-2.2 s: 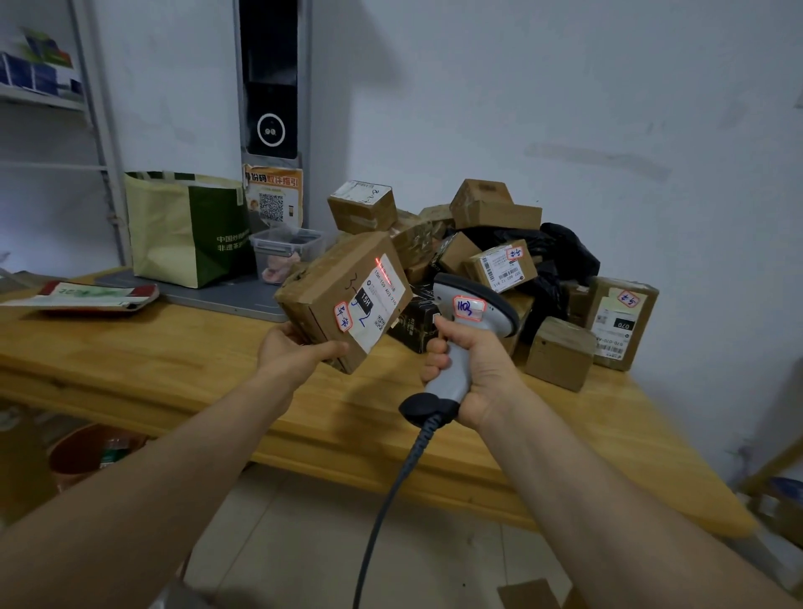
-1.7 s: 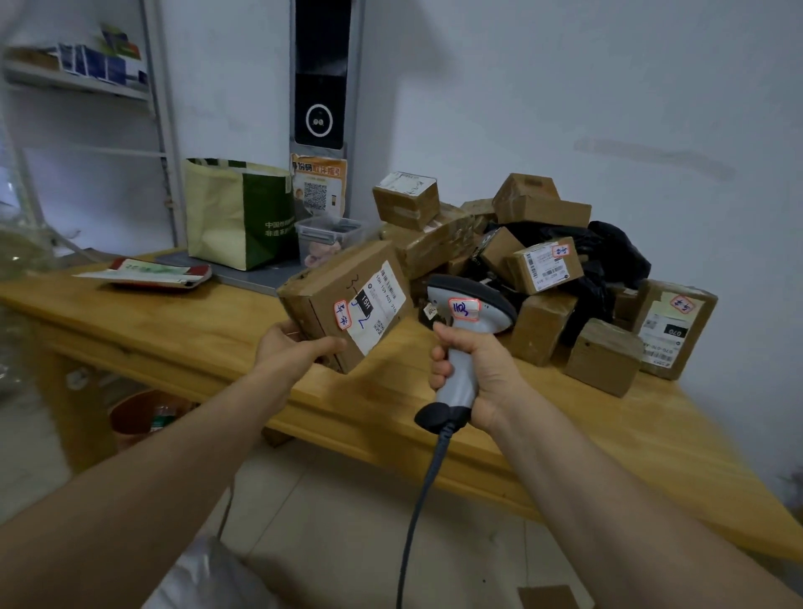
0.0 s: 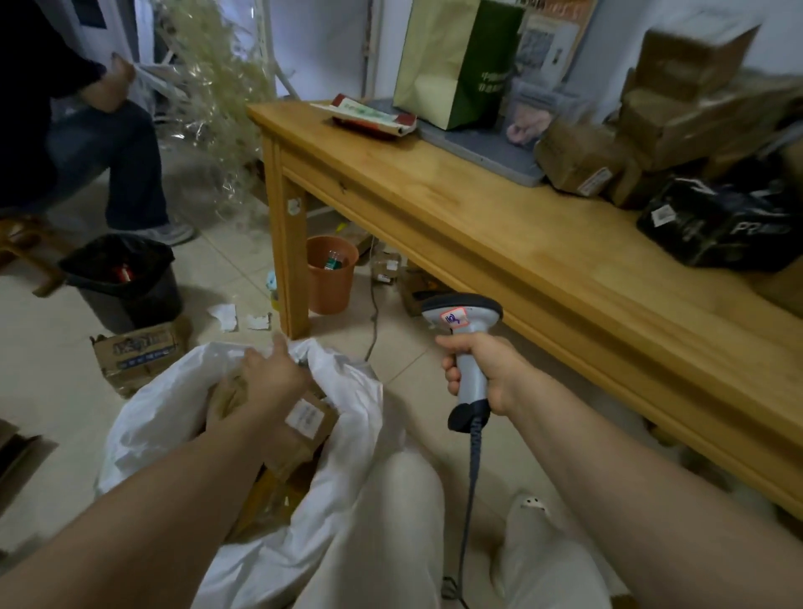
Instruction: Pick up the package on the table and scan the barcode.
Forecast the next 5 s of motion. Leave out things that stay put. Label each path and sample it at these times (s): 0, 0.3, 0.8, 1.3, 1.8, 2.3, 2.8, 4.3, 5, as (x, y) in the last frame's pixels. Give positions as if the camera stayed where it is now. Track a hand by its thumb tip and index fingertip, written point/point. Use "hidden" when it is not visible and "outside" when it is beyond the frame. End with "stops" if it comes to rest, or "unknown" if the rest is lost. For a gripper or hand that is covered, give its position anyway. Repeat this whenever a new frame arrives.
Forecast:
gray corded barcode scanner: (467, 352) (641, 350) outside outside outside outside outside (688, 202) (436, 296)
cardboard box with white label and blue mark: (295, 427) hidden hidden hidden hidden hidden hidden hidden (272, 429)
flat cardboard box with 070 label: outside outside outside outside outside outside outside (545, 150) (323, 310)
left hand: (305, 361)/(274, 331) (542, 310)/(540, 243) outside outside outside outside outside (519, 189)/(459, 177) (275, 305)/(285, 323)
right hand: (432, 346)/(440, 352) (603, 320)/(603, 340) outside outside outside outside outside (646, 158)/(652, 176) (391, 297)/(402, 292)

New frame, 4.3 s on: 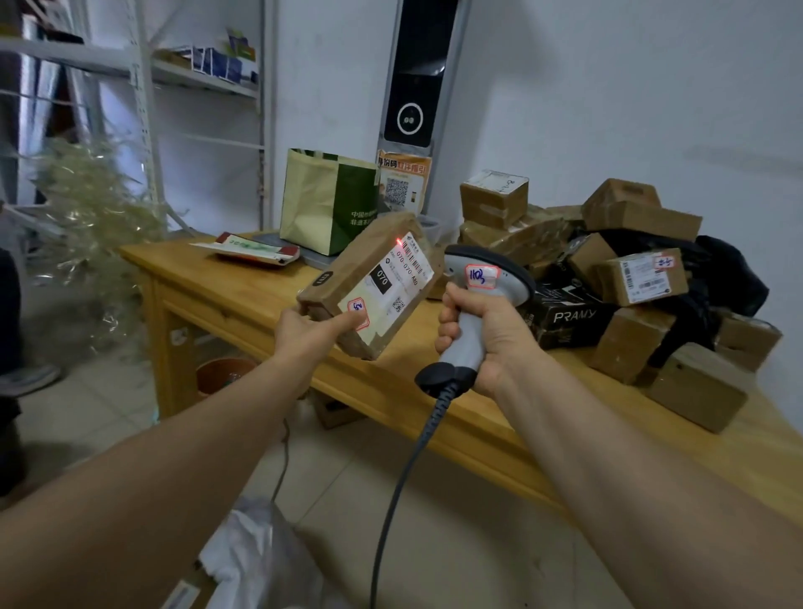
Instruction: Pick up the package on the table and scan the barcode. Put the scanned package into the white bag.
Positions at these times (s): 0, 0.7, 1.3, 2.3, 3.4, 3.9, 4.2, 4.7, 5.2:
gray corded barcode scanner: (472, 319) (297, 423) (84, 527) (226, 538) (273, 455) (218, 399) (253, 487) (269, 478) (278, 484)
flat cardboard box with 070 label: (373, 284) (165, 462) outside (1, 588) stops
large white woven bag: (257, 559) (257, 559) outside outside outside outside outside (70, 608) (94, 604)
left hand: (363, 313)/(318, 305) (112, 466)/(130, 483) outside outside outside outside outside outside outside
right hand: (436, 289)/(442, 303) (246, 433)/(265, 424) (21, 596)/(66, 540) (201, 565)/(229, 547) (251, 478)/(276, 457) (198, 428)/(204, 403) (245, 509)/(252, 493) (258, 505)/(263, 486) (274, 510)/(274, 495)

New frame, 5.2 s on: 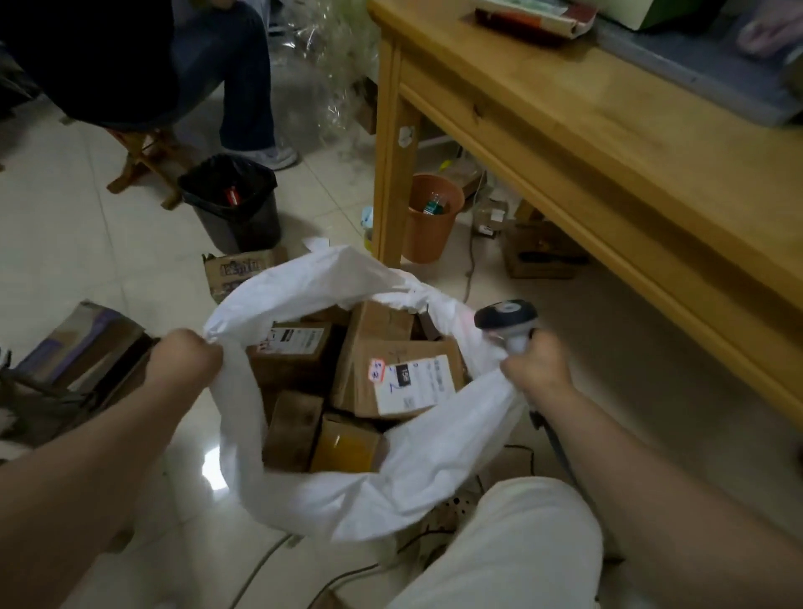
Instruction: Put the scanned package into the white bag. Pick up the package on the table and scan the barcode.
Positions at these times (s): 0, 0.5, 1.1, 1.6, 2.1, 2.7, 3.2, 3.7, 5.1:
gray corded barcode scanner: (513, 340) (524, 335) (533, 323) (561, 326) (563, 330) (548, 330) (533, 289) (533, 337) outside
cardboard box with white label and blue mark: (408, 379) (419, 373) (432, 340) (464, 332) (469, 335) (449, 331) (449, 331) (449, 331) hidden
flat cardboard box with 070 label: (373, 333) (373, 333) (373, 333) (373, 333) (373, 333) (402, 342) (384, 361) (384, 361) hidden
large white woven bag: (361, 396) (374, 387) (396, 383) (416, 358) (414, 360) (398, 377) (385, 376) (384, 412) outside
left hand: (210, 350)/(204, 366) (399, 427)/(393, 346) (413, 368)/(411, 323) (450, 359)/(440, 312) (422, 339)/(447, 299) (377, 335)/(372, 297) (228, 287)/(221, 292) (257, 334)/(252, 349) outside
right hand: (504, 366)/(506, 350) (505, 362)/(517, 339) (501, 339)/(520, 318) (524, 339)/(553, 317) (527, 346)/(554, 326) (518, 346)/(540, 325) (519, 310)/(532, 295) (526, 354)/(533, 344) outside

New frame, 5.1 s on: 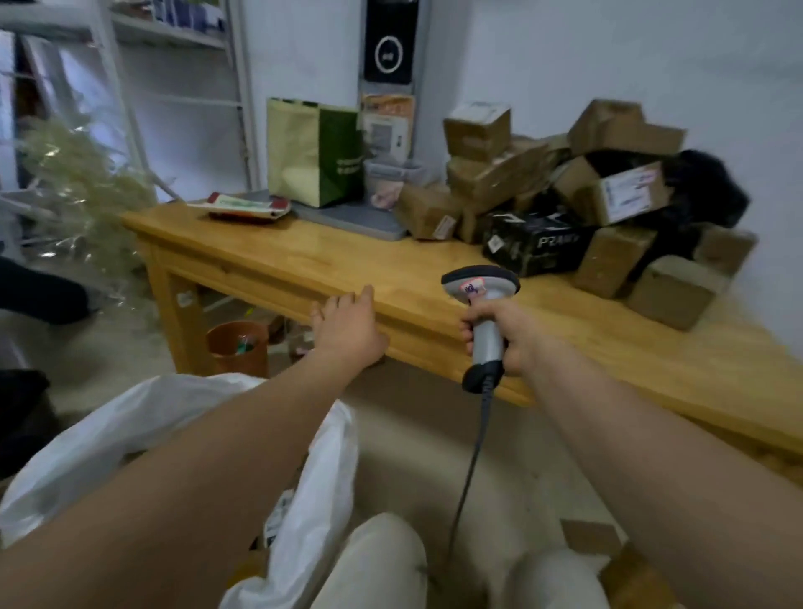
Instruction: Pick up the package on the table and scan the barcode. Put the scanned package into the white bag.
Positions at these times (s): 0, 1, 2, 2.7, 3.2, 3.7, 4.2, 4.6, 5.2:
gray corded barcode scanner: (484, 319) (700, 192) (718, 191) (581, 123) (501, 159) (462, 176) (429, 234) (416, 270) (585, 229)
small cardboard box with barcode label: (627, 193) (627, 193) (620, 194) (474, 145) (385, 177) (344, 199) (263, 357) (215, 419) (253, 421)
left hand: (383, 331)/(365, 280) (604, 192)/(590, 186) (648, 180)/(618, 150) (481, 150)/(467, 157) (400, 177)/(359, 185) (360, 200)/(322, 210) (266, 331)/(243, 380) (226, 408)/(209, 448) (486, 250)/(455, 247)
right hand: (458, 321)/(461, 320) (673, 185)/(678, 185) (691, 187)/(689, 185) (561, 107)/(561, 122) (475, 169)/(479, 165) (441, 192)/(449, 184) (410, 251)/(422, 246) (393, 286)/(401, 280) (558, 235)/(564, 232)

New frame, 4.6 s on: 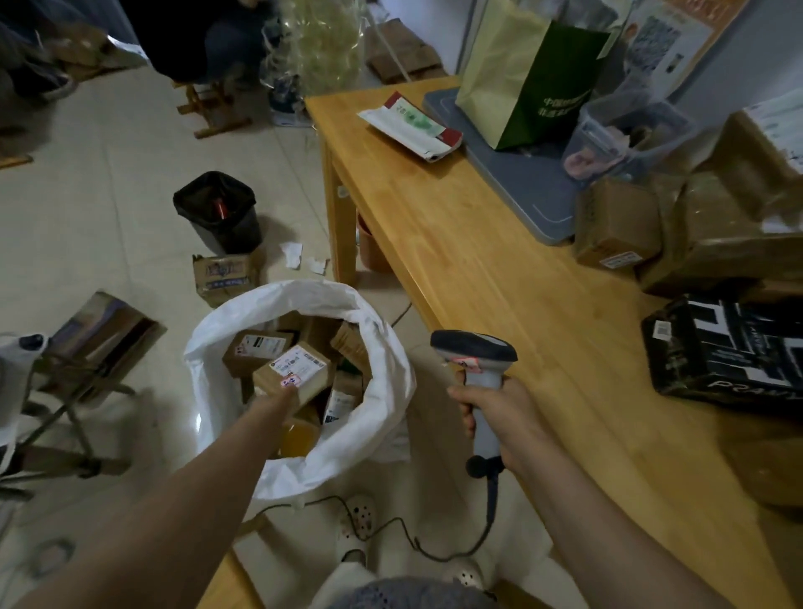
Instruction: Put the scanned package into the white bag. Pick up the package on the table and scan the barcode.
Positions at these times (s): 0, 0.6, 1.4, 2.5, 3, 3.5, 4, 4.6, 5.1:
gray corded barcode scanner: (481, 389) (737, 486) outside outside (773, 497) (681, 455) (556, 408) (451, 386) (584, 413)
small cardboard box with barcode label: (294, 374) (310, 392) (310, 392) (310, 392) (310, 392) (310, 392) (310, 392) (310, 392) hidden
squarish taped cardboard box: outside outside outside outside (619, 286) (538, 272) (401, 324) (255, 367) (259, 379)
left hand: (295, 385)/(281, 397) (604, 381)/(578, 341) outside (802, 481)/(775, 420) (620, 354)/(576, 302) (544, 338)/(500, 290) (405, 343)/(383, 351) (267, 363)/(264, 374) (493, 337)/(464, 311)
right hand: (447, 392)/(457, 393) (692, 460)/(699, 467) outside outside (708, 481)/(731, 497) (621, 442)/(639, 457) (514, 414)/(527, 421) (420, 396)/(425, 397) (547, 409)/(553, 409)

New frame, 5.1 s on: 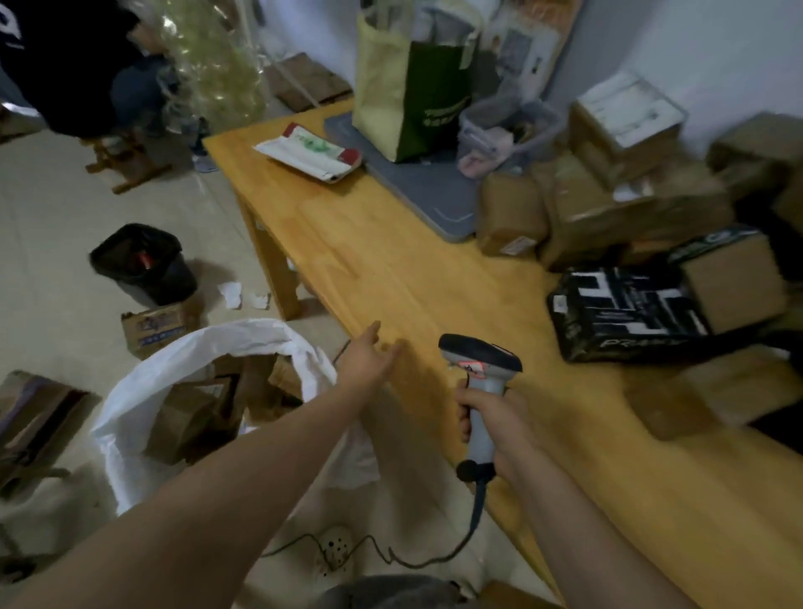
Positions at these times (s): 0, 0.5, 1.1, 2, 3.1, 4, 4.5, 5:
gray corded barcode scanner: (482, 394) (763, 499) (759, 536) (666, 478) (519, 416) (382, 397) (513, 413) (705, 471)
long taped cardboard box: (713, 392) (731, 386) (640, 399) (577, 304) (386, 326) (210, 398) (247, 386) hidden
left hand: (399, 339)/(374, 319) (718, 431)/(685, 344) (616, 394)/(602, 394) (538, 347)/(501, 304) (360, 353)/(354, 361) (207, 403)/(210, 420) (433, 343)/(409, 316) (624, 351)/(619, 288)
right hand: (450, 398)/(454, 397) (717, 478)/(721, 480) (717, 511)/(724, 518) (615, 465)/(628, 468) (478, 420)/(486, 424) (354, 410)/(360, 409) (480, 414)/(485, 413) (662, 454)/(672, 460)

